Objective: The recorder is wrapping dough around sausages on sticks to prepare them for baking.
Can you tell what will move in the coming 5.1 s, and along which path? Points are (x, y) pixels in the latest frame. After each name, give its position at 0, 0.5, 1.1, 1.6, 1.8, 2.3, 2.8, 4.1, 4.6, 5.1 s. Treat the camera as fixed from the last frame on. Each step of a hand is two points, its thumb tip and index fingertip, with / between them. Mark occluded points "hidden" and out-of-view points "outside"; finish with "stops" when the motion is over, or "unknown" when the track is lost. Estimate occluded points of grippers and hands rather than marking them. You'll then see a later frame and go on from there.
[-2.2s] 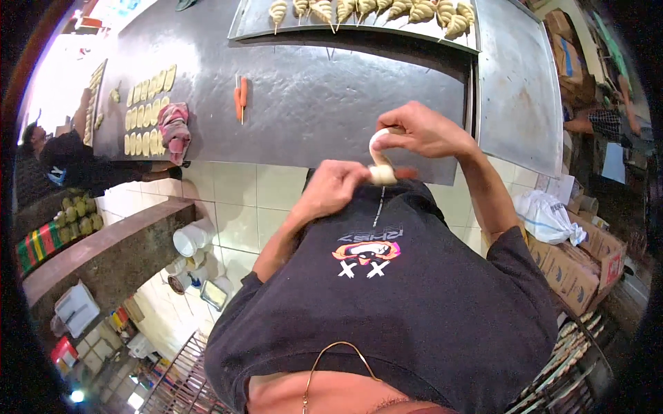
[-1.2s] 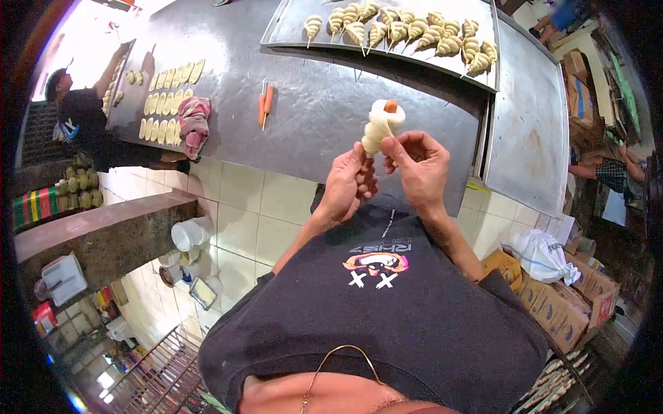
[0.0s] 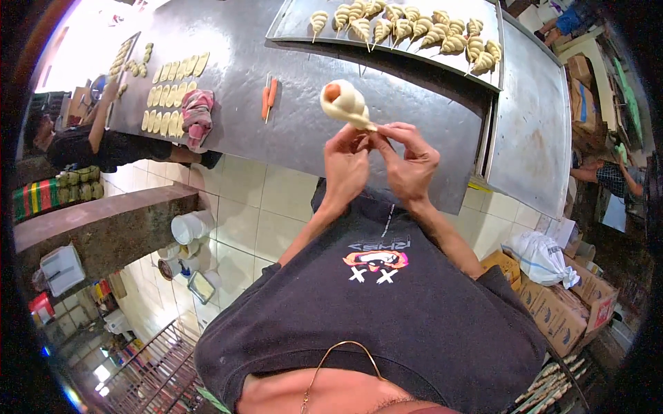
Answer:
dough-wrapped sausage on a stick: (345, 105) (391, 92) (383, 94) (351, 84) (326, 75) (301, 29) (320, 22) stops
piece of pale dough: hidden hidden hidden outside outside outside outside (375, 169) (371, 167) (386, 119)
left hand: (372, 140)/(379, 129) (373, 133)/(372, 123) (379, 142)/(383, 156) (338, 128)/(343, 135) (303, 82)/(313, 76) (279, 18)/(295, 17) (253, 80)/(254, 77) (249, 104)/(229, 89) (263, 189)/(259, 177) (352, 75)/(366, 76)
right hand: (377, 139)/(382, 126) (379, 127)/(383, 124) (378, 130)/(397, 136) (330, 115)/(341, 101) (314, 100)/(326, 92) (309, 55)/(306, 59) outside (363, 168)/(376, 147) (337, 184)/(366, 151) (361, 85)/(380, 71)

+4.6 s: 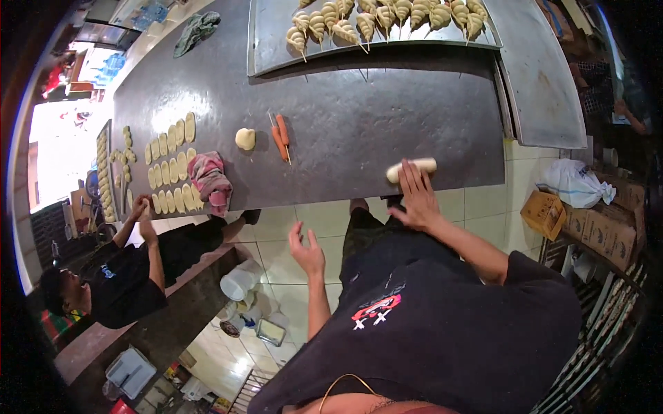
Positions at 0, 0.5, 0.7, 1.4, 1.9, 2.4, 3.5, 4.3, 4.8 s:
sausage on a stick: (283, 130) (283, 130) (283, 130) (283, 130) (283, 130) (283, 130) (283, 130) (325, 170) (348, 132)
piece of pale dough: (411, 170) (405, 115) (404, 157) (402, 167) (402, 158) (397, 111) (397, 159) (411, 157) (409, 159)
left hand: (312, 229)/(302, 219) (357, 84)/(369, 78) (415, 165)/(396, 135) (387, 183)/(367, 153) (366, 172)/(349, 143) (331, 101)/(304, 83) (325, 143)/(307, 126) (330, 192)/(336, 184) (339, 156)/(346, 159)
right hand: (385, 198)/(401, 155) (369, 90)/(379, 69) (400, 164)/(411, 137) (414, 180)/(441, 147) (431, 172)/(455, 138) (437, 87)/(461, 68) (449, 153)/(462, 132) (360, 147)/(359, 139) (350, 153)/(350, 149)

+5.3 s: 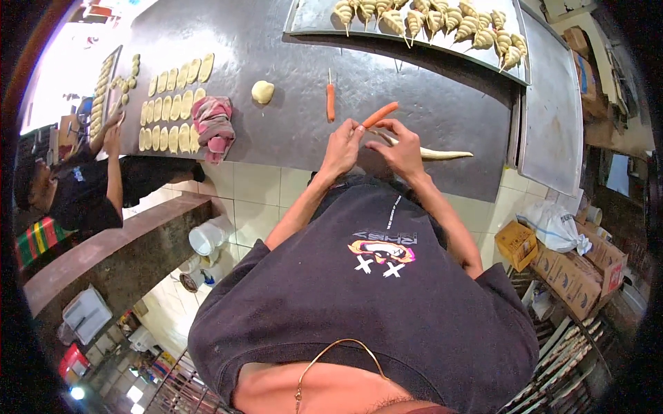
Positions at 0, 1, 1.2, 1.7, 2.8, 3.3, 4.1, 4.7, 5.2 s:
sausage on a stick: (380, 114) (420, 167) (379, 119) (369, 117) (361, 101) (373, 91) (379, 77) (393, 78) (381, 75)
piece of pale dough: (425, 153) (420, 113) (392, 152) (373, 143) (364, 101) (375, 91) (379, 79) (393, 79) (382, 78)
left hand: (362, 127)/(357, 132) (378, 144)/(374, 159) (358, 130)/(360, 142) (343, 132)/(346, 145) (339, 124)/(348, 133) (355, 115)/(368, 130) (371, 120)/(372, 111) (366, 117)/(365, 107) (371, 117)/(381, 122)
right hand: (374, 141)/(381, 128) (429, 119)/(437, 118) (403, 159)/(407, 150) (395, 168)/(394, 159) (396, 122)/(389, 116) (393, 113)/(393, 107) (381, 108)/(382, 103) (376, 106)/(381, 108) (379, 109)/(394, 114)

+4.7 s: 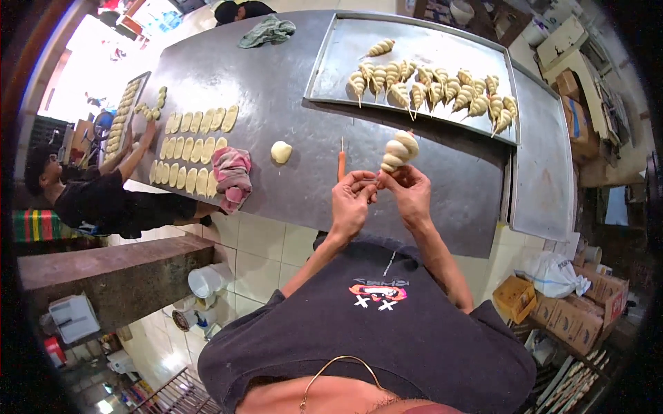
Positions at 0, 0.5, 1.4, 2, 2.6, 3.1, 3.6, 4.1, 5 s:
sausage on a stick: (399, 151) (390, 148) (372, 169) (326, 104) (338, 78) stops
piece of pale dough: (399, 151) (390, 150) (372, 171) (327, 103) (338, 78) stops
piece of pale dough: (281, 152) (281, 152) (281, 152) (281, 152) (281, 152) (307, 161) (371, 193) (427, 223) (444, 199)
left hand: (374, 184)/(374, 175) (378, 184)/(387, 189) (363, 144)/(383, 146) (334, 91)/(338, 104) (340, 85)/(320, 78) (319, 165)/(311, 152) (368, 204)/(363, 182) (365, 203)/(358, 184) (424, 177)/(405, 150)
right hand: (383, 174)/(387, 176) (385, 178)/(398, 181) (368, 204)/(366, 209) (354, 177)/(359, 167) (353, 172)/(361, 166) (335, 156)/(348, 148) (409, 225)/(425, 201) (396, 235)/(422, 205) (429, 174)/(457, 161)

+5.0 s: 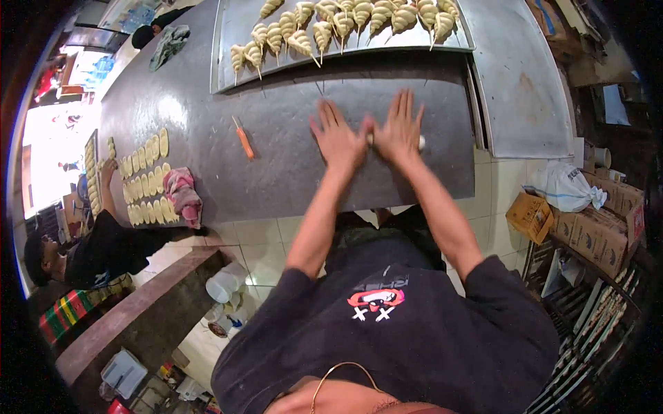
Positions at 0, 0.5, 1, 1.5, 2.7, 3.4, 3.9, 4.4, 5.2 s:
sausage on a stick: (245, 143) (245, 143) (245, 143) (245, 143) hidden (274, 194) (292, 187) (334, 131) (319, 159)
piece of pale dough: (395, 141) (373, 169) (367, 177) (362, 143) (365, 150) (356, 147) (355, 147) stops
left hand: (364, 123)/(329, 101) (353, 173)/(327, 147) (342, 190)/(315, 165) (316, 136)/(284, 116) (241, 137)/(245, 117) (278, 198)/(280, 190) (312, 186)/(316, 190) (343, 138)/(334, 141) (332, 161)/(329, 167)
right hand: (370, 117)/(400, 90) (387, 175)/(412, 138) (391, 196)/(413, 154) (397, 131)/(423, 99) (424, 142)/(436, 120) (392, 131)/(394, 129) (381, 129)/(383, 124) (379, 130)/(382, 127) (375, 138)/(379, 138)

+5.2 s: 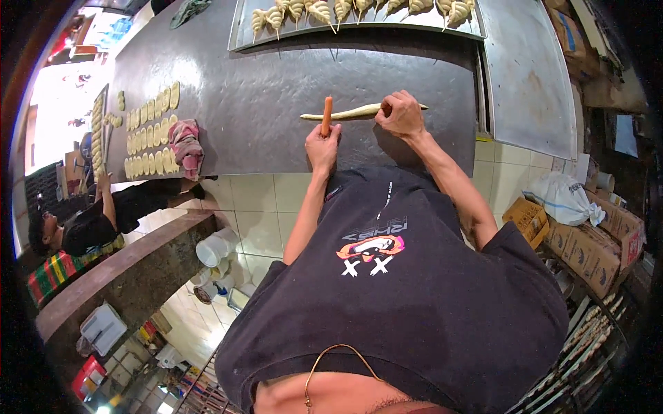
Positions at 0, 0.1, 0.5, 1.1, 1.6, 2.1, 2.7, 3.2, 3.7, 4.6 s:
sausage on a stick: (326, 116) (327, 115) (306, 122) (369, 97) (360, 95) (363, 96) (325, 108) (297, 127) (330, 99) (345, 112)
piece of pale dough: (364, 111) (364, 110) (364, 111) (375, 109) (372, 107) (375, 108) (368, 111) (372, 109) (383, 108) (356, 103)
left hand: (338, 124)/(334, 131) (338, 124)/(335, 131) (317, 137)/(318, 131) (371, 109)/(370, 108) (366, 108)/(365, 104) (368, 109)/(367, 105) (331, 128)/(335, 121) (304, 146)/(308, 139) (328, 125)/(331, 122) (331, 124)/(332, 129)
right hand: (383, 109)/(387, 109) (386, 108)/(390, 107) (464, 187)/(466, 190) (391, 113)/(387, 108) (385, 104)/(385, 100) (391, 102)/(396, 104) (481, 170)/(486, 161) (315, 115)/(316, 109) (331, 124)/(332, 118) (351, 106)/(358, 101)

